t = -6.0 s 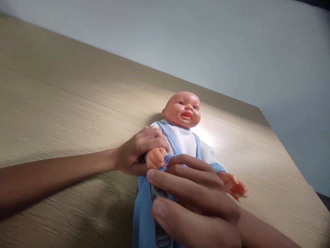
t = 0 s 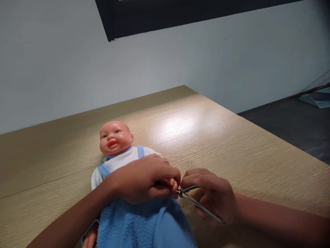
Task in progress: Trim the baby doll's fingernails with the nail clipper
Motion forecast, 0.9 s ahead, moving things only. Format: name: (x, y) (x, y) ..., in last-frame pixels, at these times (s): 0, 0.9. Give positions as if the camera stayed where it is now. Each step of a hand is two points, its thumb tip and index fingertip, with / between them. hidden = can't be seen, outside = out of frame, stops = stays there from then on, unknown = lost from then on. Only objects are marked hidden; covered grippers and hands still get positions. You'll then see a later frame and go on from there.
metal nail clipper: (199, 201) (192, 203)
left hand: (178, 193)/(169, 195) (175, 184)/(169, 187)
right hand: (188, 207)/(189, 185) (181, 204)/(186, 198)

